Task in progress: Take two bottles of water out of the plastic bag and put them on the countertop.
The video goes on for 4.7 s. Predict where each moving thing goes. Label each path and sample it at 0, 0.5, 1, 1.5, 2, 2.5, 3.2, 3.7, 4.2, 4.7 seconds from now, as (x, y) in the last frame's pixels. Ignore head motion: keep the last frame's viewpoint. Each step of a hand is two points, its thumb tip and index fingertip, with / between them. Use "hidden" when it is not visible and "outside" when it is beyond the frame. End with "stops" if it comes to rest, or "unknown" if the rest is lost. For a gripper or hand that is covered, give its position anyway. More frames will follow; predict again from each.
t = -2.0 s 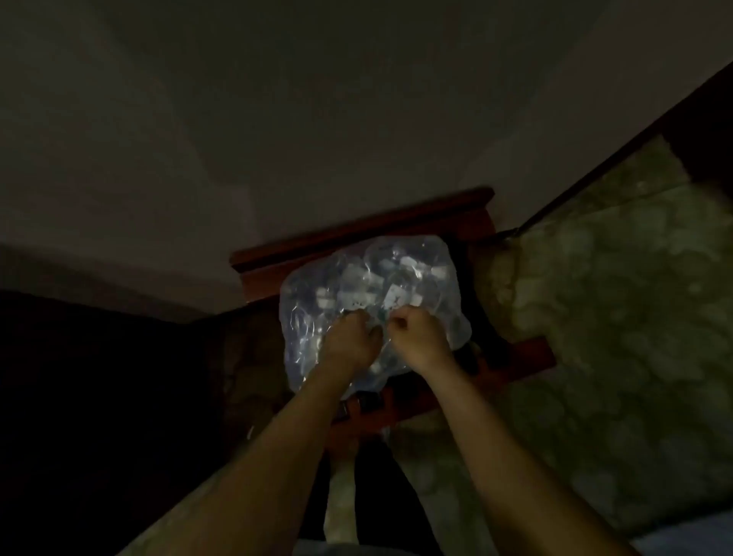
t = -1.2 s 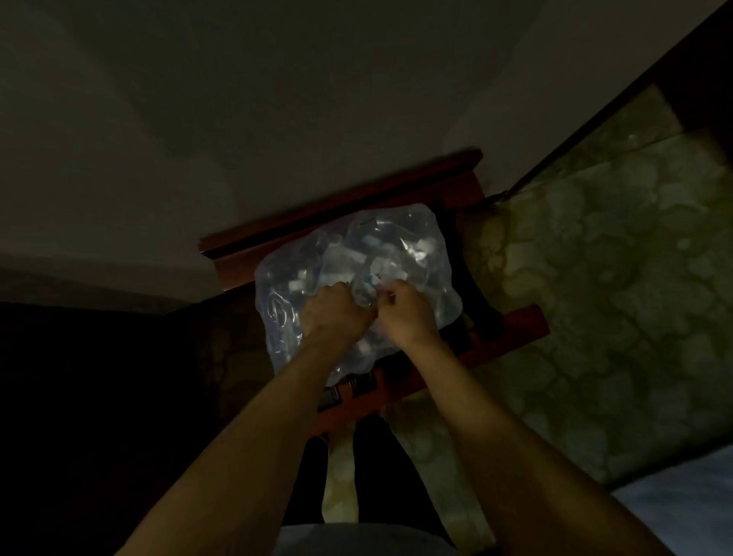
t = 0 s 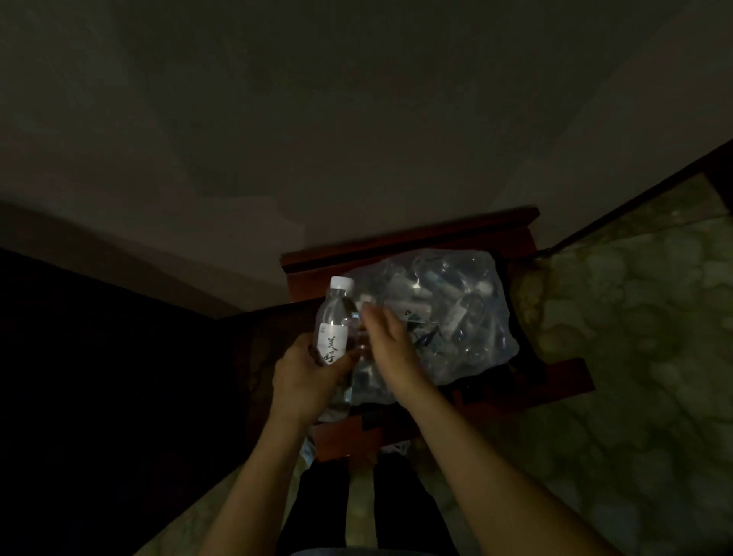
clear water bottle with white cap: (336, 330) (331, 338) (348, 331) (349, 332) (343, 329) (313, 320) (90, 224) hidden hidden hidden
clear water bottle with white cap: hidden hidden hidden hidden (413, 328) (385, 336) (174, 186) hidden hidden hidden
left hand: (355, 351)/(331, 343) (353, 345)/(329, 334) (368, 341)/(342, 328) (369, 340)/(343, 327) (365, 336)/(342, 330) (333, 315)/(325, 321) (112, 231)/(98, 199) unknown
right hand: (359, 306)/(353, 310) (405, 334)/(413, 333) (417, 341)/(430, 353) (417, 337)/(424, 351) (396, 316)/(402, 325) (371, 339)/(370, 343) (131, 280)/(207, 216) outside unknown

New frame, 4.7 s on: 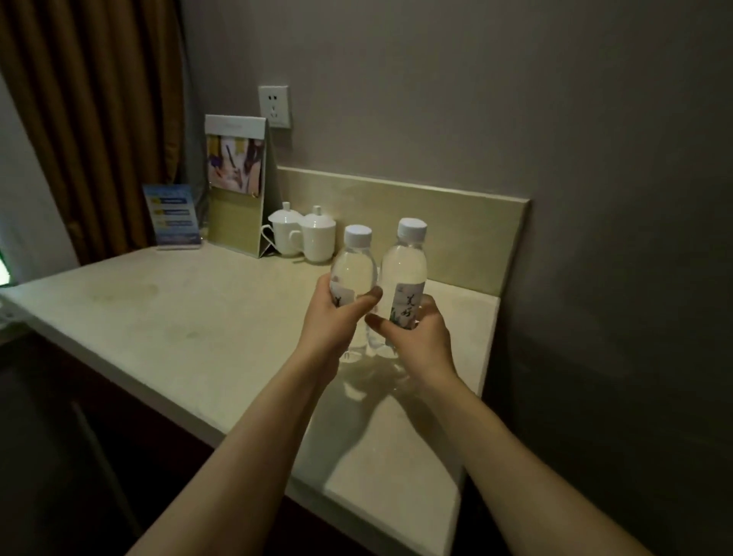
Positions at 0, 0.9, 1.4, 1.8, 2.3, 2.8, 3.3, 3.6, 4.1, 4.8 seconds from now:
clear water bottle with white cap: (352, 292) (352, 244) (349, 240) (351, 238) (349, 232) (349, 228) (349, 227) (348, 226) stops
clear water bottle with white cap: (402, 289) (386, 250) (379, 245) (375, 241) (376, 237) (375, 233) stops
left hand: (379, 288)/(359, 275) (367, 243)/(354, 245) (358, 262)/(351, 250) (351, 256)/(344, 238) (348, 248)/(336, 241) (346, 249)/(339, 252) stops
right hand: (365, 314)/(396, 300) (360, 263)/(387, 267) (359, 258)/(381, 258) (357, 256)/(375, 253) (358, 251)/(377, 251) (357, 246)/(378, 249) stops

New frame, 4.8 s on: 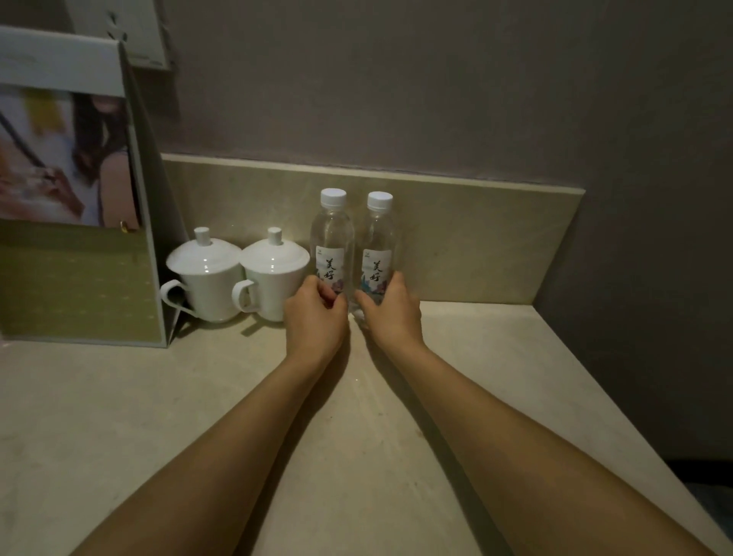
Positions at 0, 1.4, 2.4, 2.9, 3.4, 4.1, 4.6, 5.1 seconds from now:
clear water bottle with white cap: hidden hidden hidden hidden hidden outside outside (711, 527)
left hand: (340, 293)/(335, 299) outside outside outside outside/(730, 552) outside outside (721, 515)/(695, 521)
right hand: (356, 286)/(381, 279) outside outside outside outside outside (732, 525)/(717, 537) (708, 548)/(694, 539)

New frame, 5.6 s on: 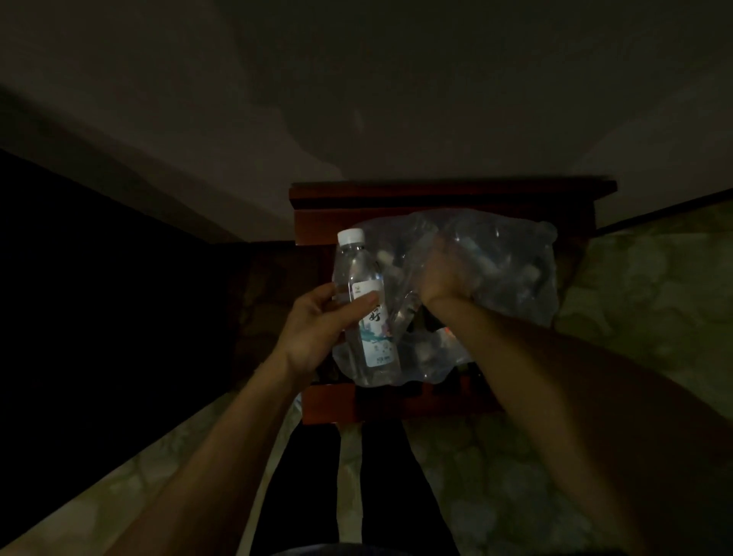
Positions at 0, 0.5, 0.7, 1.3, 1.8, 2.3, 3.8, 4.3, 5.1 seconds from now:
clear water bottle with white cap: (366, 310) (383, 329) (397, 336) (418, 307) (238, 324) hidden hidden hidden hidden
clear water bottle with white cap: hidden (438, 320) (457, 328) (522, 322) (378, 292) hidden hidden hidden hidden
left hand: (371, 302)/(370, 290) (391, 315)/(379, 298) (403, 315)/(392, 304) (387, 233)/(426, 253) (326, 223)/(332, 224) unknown
right hand: (426, 261)/(439, 240) (426, 340)/(438, 290) (437, 337)/(461, 294) (495, 271)/(501, 280) (377, 319)/(390, 271) unknown

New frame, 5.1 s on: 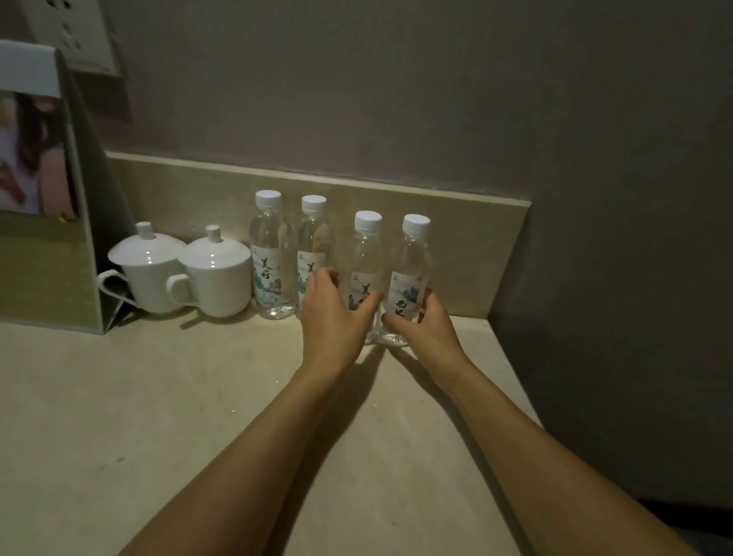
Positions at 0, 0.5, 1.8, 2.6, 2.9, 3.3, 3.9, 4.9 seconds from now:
clear water bottle with white cap: (364, 279) (363, 277) (357, 263) (358, 264) (358, 266) (386, 281) hidden hidden
clear water bottle with white cap: (407, 282) (405, 280) (398, 267) (399, 269) (400, 269) (430, 284) hidden hidden
left hand: (382, 290)/(344, 273) (364, 315)/(343, 308) (354, 300)/(342, 295) (352, 301)/(338, 293) (373, 305)/(364, 310) (497, 316)/(507, 339) outside outside
right hand: (383, 317)/(402, 291) (378, 320)/(409, 303) (377, 306)/(403, 292) (376, 307)/(403, 294) (394, 306)/(416, 295) (529, 331)/(523, 344) outside outside

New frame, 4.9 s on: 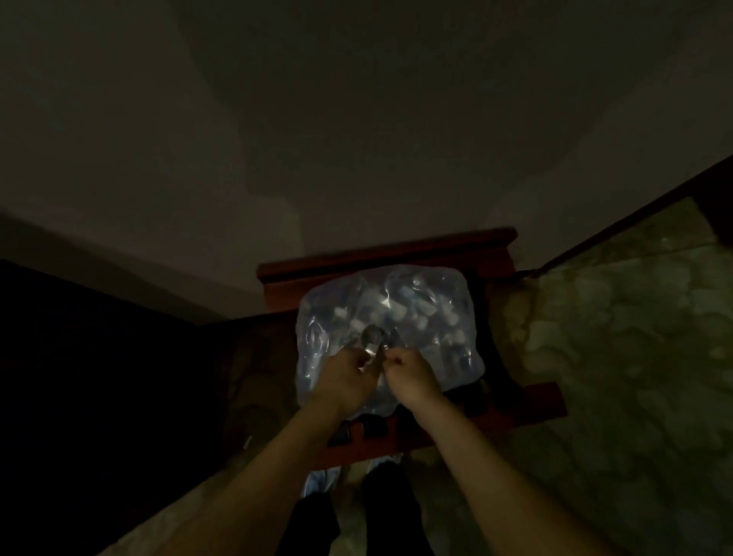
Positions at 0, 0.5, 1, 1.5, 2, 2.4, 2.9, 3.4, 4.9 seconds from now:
clear water bottle with white cap: hidden hidden hidden hidden (362, 369) (352, 351) (340, 363) (328, 381) hidden
clear water bottle with white cap: hidden hidden hidden hidden hidden hidden hidden (378, 359) outside
left hand: (374, 360)/(377, 369) (380, 354)/(369, 343) (369, 335)/(360, 331) (364, 337)/(360, 339) (372, 381)/(373, 360) (348, 331)/(344, 308) (346, 345)/(348, 312) (349, 368)/(342, 352) unknown
right hand: (389, 361)/(377, 373) (382, 352)/(382, 336) (381, 360)/(386, 328) (376, 365)/(376, 345) (390, 371)/(383, 360) (379, 370)/(382, 359) (379, 362)/(380, 363) (371, 345)/(379, 332) unknown

